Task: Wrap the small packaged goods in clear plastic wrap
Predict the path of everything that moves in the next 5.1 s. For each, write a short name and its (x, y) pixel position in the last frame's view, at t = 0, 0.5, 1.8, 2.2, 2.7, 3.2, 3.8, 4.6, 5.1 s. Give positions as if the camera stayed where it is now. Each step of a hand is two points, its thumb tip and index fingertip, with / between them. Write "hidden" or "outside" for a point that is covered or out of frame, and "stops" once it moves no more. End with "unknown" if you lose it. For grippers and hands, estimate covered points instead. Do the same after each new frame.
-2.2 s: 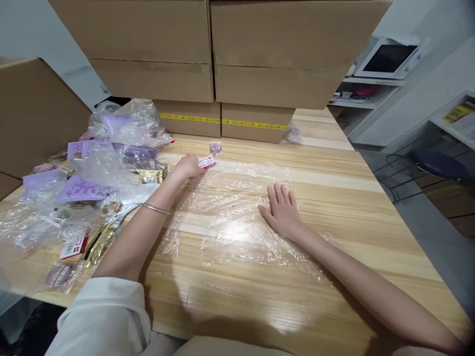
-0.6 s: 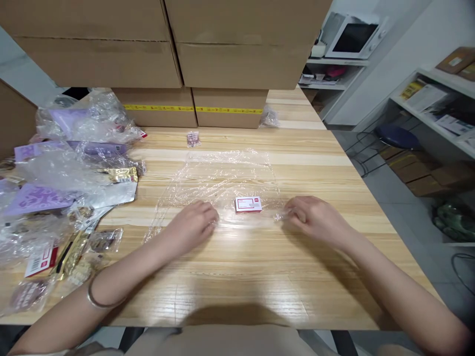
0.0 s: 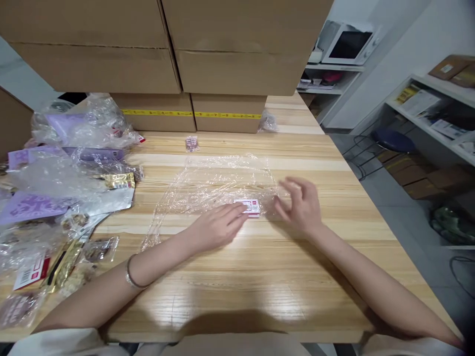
small red and white box: (248, 207) (247, 203) (248, 197) (250, 193) (251, 186) (250, 185) (253, 185) (258, 191) (258, 172)
clear plastic wrap sheet: (223, 190) (228, 185) (239, 193) (240, 189) (243, 183) (249, 180) (277, 183) (258, 186) (259, 170)
left hand: (238, 226)/(248, 215) (229, 206)/(238, 202) (212, 190)/(210, 182) (202, 200)/(213, 200) (204, 180)/(206, 174) (242, 195)/(235, 184) (267, 205)/(263, 187) (258, 207)/(262, 184) (232, 170)/(229, 166)
right hand: (275, 200)/(274, 182) (267, 208)/(255, 199) (278, 195)/(280, 189) (277, 196)/(269, 195) (272, 180)/(274, 166) (254, 200)/(250, 182) (282, 191)/(282, 195) (258, 201)/(253, 183) (265, 175)/(264, 173)

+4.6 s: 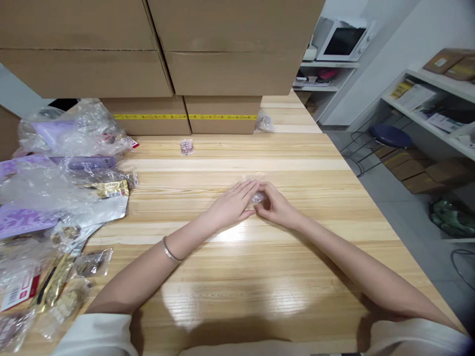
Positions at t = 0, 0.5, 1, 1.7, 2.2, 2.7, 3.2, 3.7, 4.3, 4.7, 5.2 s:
small red and white box: (256, 196) (256, 176) (258, 150) (261, 120) (261, 120) (261, 120) (261, 120) hidden hidden hidden hidden
clear plastic wrap sheet: (256, 193) (256, 175) (259, 147) (261, 120) (261, 120) (261, 120) (261, 120) hidden hidden hidden hidden
clear plastic wrap sheet: hidden hidden hidden hidden (134, 151) (186, 168) (233, 176) (281, 239) (291, 217) (301, 228) (301, 228)
small red and white box: hidden hidden hidden hidden hidden (160, 150) (176, 153) (225, 176) stops
small red and white box: hidden hidden hidden hidden hidden (133, 147) (150, 150) (158, 167) stops
round pink item in clear packet: hidden hidden hidden hidden hidden (159, 178) (184, 210) stops
left hand: (257, 211)/(260, 187) (228, 175)/(226, 170) (195, 157)/(194, 155) (137, 158)/(131, 154) (169, 159)/(173, 155) (254, 199)/(267, 194) (210, 190)/(217, 171) (232, 227)/(242, 215) (193, 179)/(193, 167) (189, 177)/(189, 167) (229, 185)/(227, 174)
right hand: (256, 206)/(251, 187) (263, 178)/(262, 175) unknown

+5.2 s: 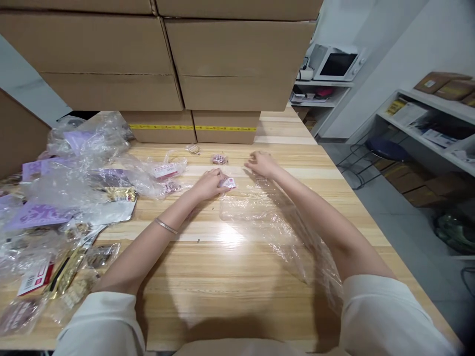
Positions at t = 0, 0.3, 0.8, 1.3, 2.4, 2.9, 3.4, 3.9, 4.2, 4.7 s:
clear plastic wrap sheet: (278, 222) (278, 222) (278, 222) (279, 217) (275, 203) (261, 208) (254, 213) (256, 242) (255, 251) (253, 245)
small red and white box: (227, 184) (198, 171) (272, 214) (266, 216) hidden (251, 214) (239, 216) stops
small purple patterned packet: (220, 159) (218, 159) (261, 182) (242, 203) stops
left hand: (229, 189)/(228, 180) (202, 177)/(194, 172) (268, 231)/(266, 221) (238, 208)/(239, 210) (263, 209)/(261, 214) (243, 220)/(241, 212) (225, 213)/(226, 215) (186, 248)/(192, 246) (189, 255)/(192, 257) (196, 269)/(213, 249)
right hand: (245, 163)/(250, 156) (217, 166)/(217, 157) (269, 188)/(257, 178) (291, 248)/(278, 228) (302, 194)/(295, 214) (280, 220)/(273, 222) (273, 248)/(260, 226) (286, 225)/(277, 219) (250, 190)/(253, 171) (250, 185)/(239, 179)

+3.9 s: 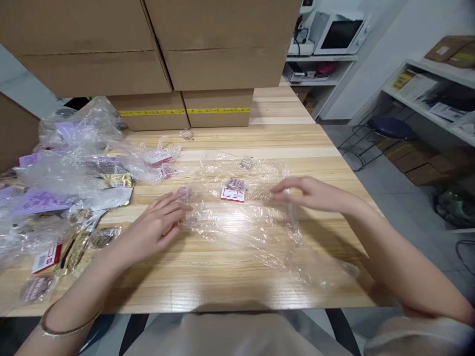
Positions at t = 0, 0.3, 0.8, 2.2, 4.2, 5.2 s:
clear plastic wrap sheet: (249, 218) (248, 226) (247, 221) (240, 182) (241, 181) (253, 173)
small red and white box: (233, 194) (233, 194) (233, 194) (233, 194) (241, 189) (242, 168)
left hand: (181, 225)/(188, 225) (184, 231)/(188, 234) (193, 245)/(208, 227) (191, 163)/(192, 169) (193, 183)/(191, 190) (242, 185)/(234, 166)
right hand: (277, 199)/(269, 196) (244, 171)/(246, 153) (242, 165)/(231, 160) unknown

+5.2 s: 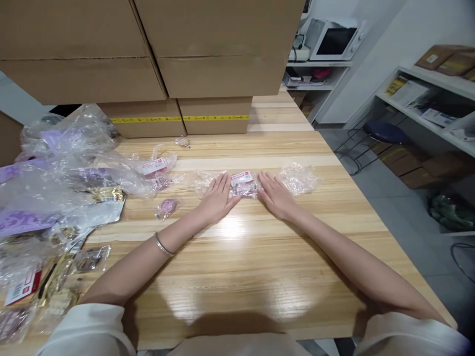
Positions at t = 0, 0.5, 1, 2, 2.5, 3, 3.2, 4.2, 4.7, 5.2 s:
clear plastic wrap sheet: (252, 183) (252, 184) (261, 183) (265, 174) (240, 170) (248, 170) (259, 170) (248, 171) (255, 159) (257, 127)
small red and white box: (242, 178) (242, 178) (235, 182) (250, 181) (243, 177) (248, 177) (257, 172) (248, 172) (255, 157) (256, 128)
clear plastic wrap sheet: hidden hidden hidden hidden hidden hidden (129, 173) (129, 173) (129, 173) (134, 160)
left hand: (242, 198)/(233, 176) (214, 194)/(213, 177) (205, 171)/(210, 166) (250, 185)/(251, 172) (244, 181)/(236, 167) (254, 177)/(248, 168) (254, 167)/(253, 161) (246, 160)/(250, 160) (242, 160)/(245, 161) (166, 162)/(154, 153)
right hand: (257, 190)/(257, 175) (273, 183)/(279, 166) (240, 188)/(235, 175) (274, 170)/(271, 168) (246, 173)/(241, 161) (246, 173)/(253, 160) (262, 160)/(259, 158) (240, 187)/(243, 157) (252, 165)/(254, 158) (258, 122)/(258, 125)

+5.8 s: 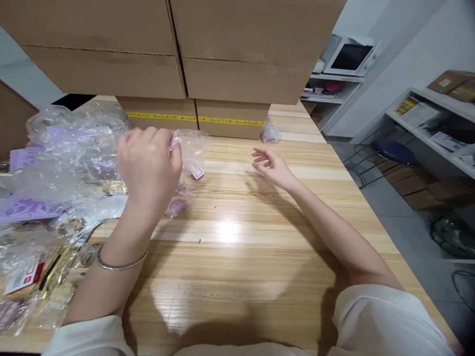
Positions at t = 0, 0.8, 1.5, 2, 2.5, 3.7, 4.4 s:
small red and white box: (195, 169) (199, 177) (202, 184) (202, 184) (202, 184) (215, 171) (267, 225)
clear plastic wrap sheet: (184, 150) (255, 183) (260, 136) (246, 205) (254, 196) (261, 224) (265, 243)
left hand: (180, 144)/(185, 139) (207, 149)/(215, 170) (174, 141)/(187, 164) (231, 178)/(226, 160) (202, 177)/(205, 168) (224, 176)/(216, 174) (271, 235)/(265, 220)
right hand: (253, 165)/(252, 149) (306, 153)/(296, 169) (353, 134)/(347, 146) (288, 178)/(280, 186) (311, 178)/(322, 169) (259, 270)/(252, 265) (275, 201)/(266, 187)

